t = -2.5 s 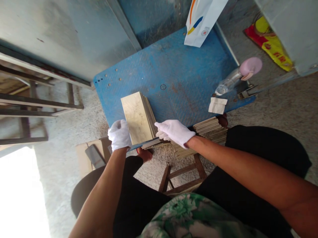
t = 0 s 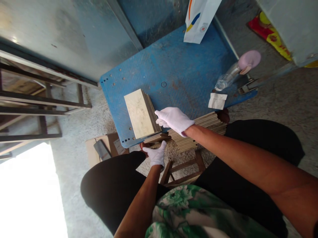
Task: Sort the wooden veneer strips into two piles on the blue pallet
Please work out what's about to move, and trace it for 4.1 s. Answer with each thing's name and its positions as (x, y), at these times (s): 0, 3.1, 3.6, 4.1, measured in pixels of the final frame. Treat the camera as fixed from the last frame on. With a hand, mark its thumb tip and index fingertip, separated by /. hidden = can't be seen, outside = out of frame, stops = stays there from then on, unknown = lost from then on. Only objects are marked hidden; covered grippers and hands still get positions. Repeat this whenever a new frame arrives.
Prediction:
pale wooden veneer strips: hidden (139, 138) (147, 120) hidden
right hand: (154, 111)/(154, 119) (148, 132)/(159, 136) (150, 117)/(161, 124) (161, 88)/(159, 101)

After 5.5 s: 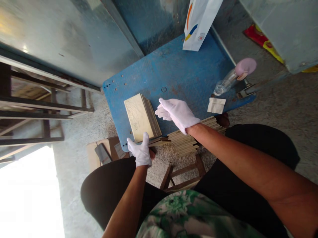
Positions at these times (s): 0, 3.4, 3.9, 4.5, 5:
pale wooden veneer strips: hidden (142, 126) (132, 119) (135, 113) (136, 113)
right hand: (158, 95)/(158, 108) (149, 124)/(156, 132) (154, 103)/(154, 112) stops

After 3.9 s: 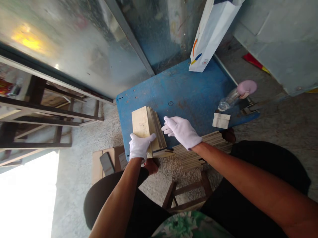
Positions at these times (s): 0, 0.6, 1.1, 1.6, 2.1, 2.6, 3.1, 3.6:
left hand: (155, 134)/(139, 135) (158, 131)/(137, 131) (157, 130)/(139, 130) (163, 156)/(147, 156) (168, 151)/(146, 153) (168, 150)/(145, 153) (162, 156)/(147, 159) unknown
right hand: (165, 117)/(163, 124) (164, 116)/(163, 123) (163, 117)/(163, 125) (163, 119)/(163, 126) (163, 120)/(163, 127) (163, 120)/(163, 128) (162, 124)/(163, 131) (158, 172)/(159, 162)

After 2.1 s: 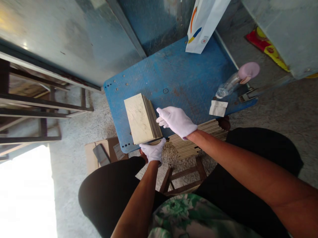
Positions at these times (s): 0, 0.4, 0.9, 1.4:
left hand: (164, 140)/(141, 144) (163, 140)/(140, 144) (157, 146)/(142, 149) unknown
right hand: (156, 108)/(156, 117) (157, 109)/(157, 118) (156, 113)/(157, 121) (153, 163)/(155, 153)

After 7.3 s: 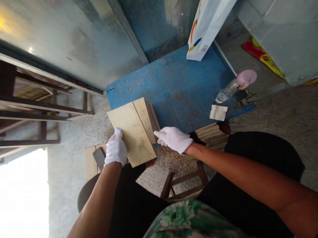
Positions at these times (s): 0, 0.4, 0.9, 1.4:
pale wooden veneer strips: (132, 134) (138, 124) (139, 123) (140, 122)
left hand: (122, 130)/(125, 131) (129, 117)/(131, 119) (130, 121)/(127, 119) (153, 140)/(133, 130)

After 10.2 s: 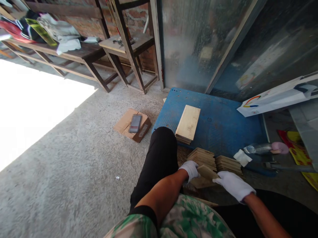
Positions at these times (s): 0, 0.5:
pale wooden veneer strips: (208, 174) (211, 166)
left hand: (200, 179)/(198, 173) (208, 171)/(206, 168)
right hand: (215, 180)/(218, 183) (228, 155)/(227, 154)

